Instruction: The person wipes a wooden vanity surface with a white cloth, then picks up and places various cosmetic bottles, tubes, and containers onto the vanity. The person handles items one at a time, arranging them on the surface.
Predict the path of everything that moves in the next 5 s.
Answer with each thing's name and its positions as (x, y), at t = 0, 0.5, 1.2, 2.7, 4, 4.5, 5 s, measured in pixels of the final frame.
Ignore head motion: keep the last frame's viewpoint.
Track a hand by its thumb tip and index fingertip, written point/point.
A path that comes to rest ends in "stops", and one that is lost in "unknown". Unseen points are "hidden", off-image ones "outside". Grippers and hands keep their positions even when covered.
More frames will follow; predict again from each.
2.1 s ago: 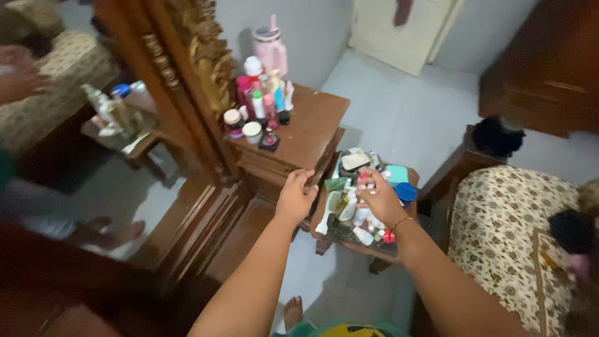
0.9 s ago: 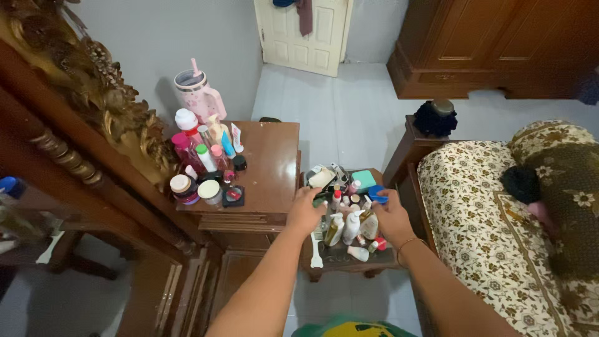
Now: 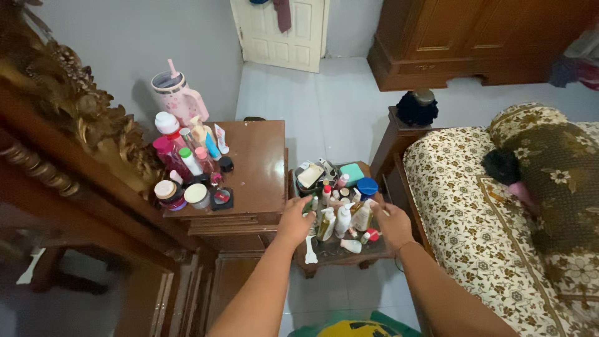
blue-lidded round jar: (367, 188) (367, 188) (367, 188) (362, 190) (348, 163) (336, 163) (335, 166)
left hand: (314, 214)/(310, 196) (317, 217)/(314, 203) (340, 205)/(333, 190) (346, 180)/(341, 169) (355, 175)/(340, 156) (341, 176)/(326, 157) (341, 180)/(324, 160)
right hand: (375, 205)/(374, 210) (400, 204)/(397, 213) (394, 220)/(389, 212) (364, 204)/(362, 180) (351, 179)/(345, 154) (360, 185)/(348, 166) (363, 186)/(362, 164)

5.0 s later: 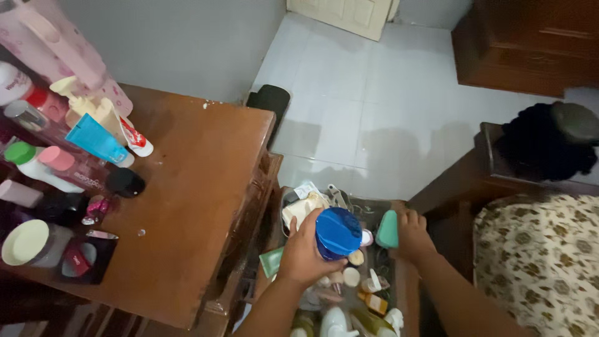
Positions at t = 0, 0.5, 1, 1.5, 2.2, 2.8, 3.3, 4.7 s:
blue-lidded round jar: (338, 234) (347, 242) hidden hidden hidden hidden hidden hidden
mint green square box: (388, 229) (397, 203) (337, 212) outside hidden hidden hidden hidden
left hand: (344, 263)/(319, 208) (355, 277)/(320, 197) (248, 308)/(154, 166) outside unknown
right hand: (390, 250)/(399, 208) (407, 248)/(402, 163) (363, 292)/(344, 126) outside unknown

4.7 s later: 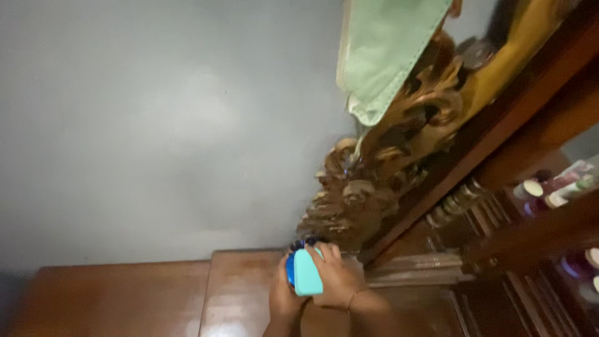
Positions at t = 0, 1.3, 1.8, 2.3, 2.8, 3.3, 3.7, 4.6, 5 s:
blue-lidded round jar: (292, 270) hidden hidden hidden hidden (338, 309) (338, 309) hidden hidden
mint green square box: (308, 271) (309, 268) (307, 269) (306, 272) (330, 281) (330, 281) (330, 281) hidden hidden
left hand: (317, 282)/(291, 253) (314, 288)/(294, 256) (311, 291)/(288, 261) (310, 295)/(285, 266) (314, 300)/(294, 279) (367, 316)/(350, 301) outside outside outside
right hand: (315, 292)/(307, 245) (317, 294)/(304, 251) (313, 294)/(302, 250) (314, 297)/(300, 259) (349, 309)/(351, 259) (398, 332)/(413, 282) outside outside outside

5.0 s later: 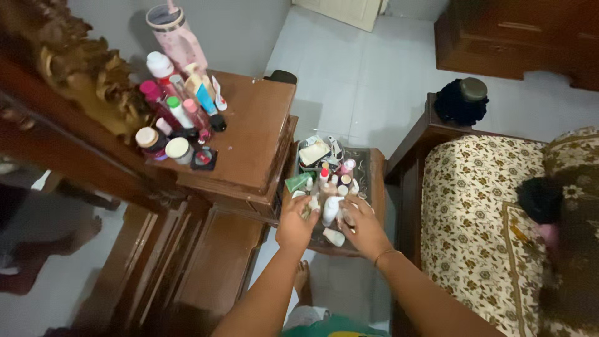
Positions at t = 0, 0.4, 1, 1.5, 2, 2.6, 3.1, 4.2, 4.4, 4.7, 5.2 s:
small clear bottle with red cap: (324, 178) (324, 178) (324, 178) hidden hidden hidden hidden (247, 207) (206, 241) (135, 304) outside
small green bottle with yellowish cap: (325, 167) (325, 167) hidden hidden hidden (320, 154) (314, 143) (242, 191) (198, 225) (127, 287) outside
slim white bottle: (334, 181) (334, 181) (334, 181) (334, 181) (334, 181) (334, 181) (324, 172) (240, 202) (218, 210) (146, 270) outside
pale pink squeeze tube: (328, 190) (328, 190) (328, 190) hidden hidden hidden hidden (265, 192) (225, 218) (152, 278) outside
left hand: (316, 213)/(310, 199) (305, 171)/(304, 162) (314, 165)/(318, 155) (325, 163)/(326, 158) (325, 162)/(325, 161) (319, 158)/(318, 158) (309, 155)/(312, 154) (242, 210)/(242, 196) (201, 238)/(200, 229) (126, 303)/(125, 294) outside
right hand: (342, 227)/(341, 205) (331, 189)/(332, 171) (323, 188)/(318, 173) (324, 182)/(317, 173) (325, 190)/(316, 183) (323, 195)/(318, 189) (329, 176)/(323, 168) (269, 191)/(262, 186) (230, 216)/(218, 212) (153, 279)/(142, 273) outside

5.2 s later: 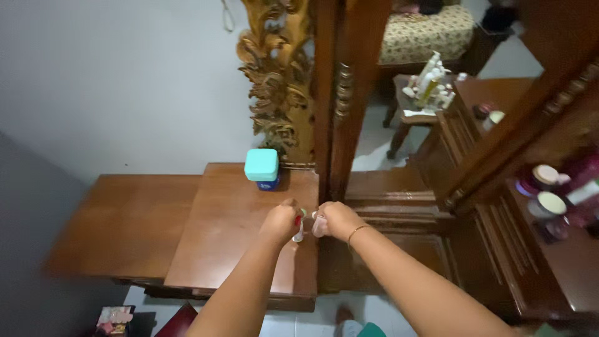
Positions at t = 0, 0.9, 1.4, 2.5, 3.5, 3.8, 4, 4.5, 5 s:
small clear bottle with red cap: (299, 229) (250, 184) (235, 168) hidden hidden hidden hidden hidden hidden
small green bottle with yellowish cap: (303, 214) hidden hidden (243, 174) stops
slim white bottle: (315, 216) (278, 192) (259, 179) (267, 174) (271, 158) stops
pale pink squeeze tube: (319, 226) (273, 201) (266, 193) (263, 186) stops
left hand: (295, 221)/(301, 216) (259, 199)/(264, 195) (253, 199)/(255, 189) (256, 187)/(258, 178) (255, 185)/(254, 178) stops
right hand: (321, 230)/(318, 219) (271, 202)/(271, 196) (258, 177)/(268, 184) (271, 175)/(267, 169) (275, 155)/(273, 150) (273, 154)/(275, 148) stops

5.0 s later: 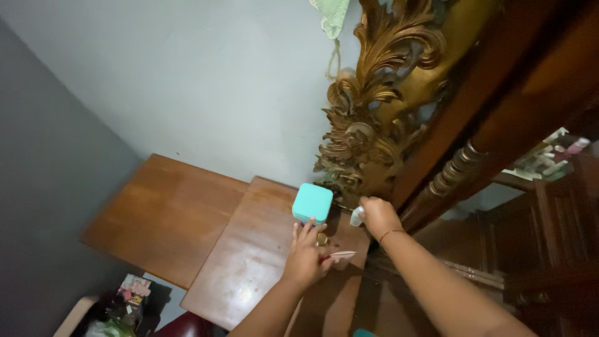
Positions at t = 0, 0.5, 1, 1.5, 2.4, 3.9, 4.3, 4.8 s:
small green bottle with yellowish cap: (322, 241) (318, 243) (328, 239) (356, 227) (361, 238) stops
pale pink squeeze tube: (342, 258) (341, 272) (340, 271) (346, 263) (342, 237) (346, 213) stops
left hand: (334, 263)/(334, 252) (333, 277)/(334, 267) (333, 278)/(334, 268) (339, 268)/(339, 256) (336, 250)/(336, 238) (328, 266)/(326, 252) (328, 268)/(326, 253) (326, 262)/(320, 250)
right hand: (361, 213)/(364, 207) (322, 239)/(311, 227) (334, 237)/(332, 225) (360, 225)/(362, 213) (350, 230)/(347, 214) (350, 208)/(352, 204) (352, 207)/(354, 201) (340, 217)/(343, 211)

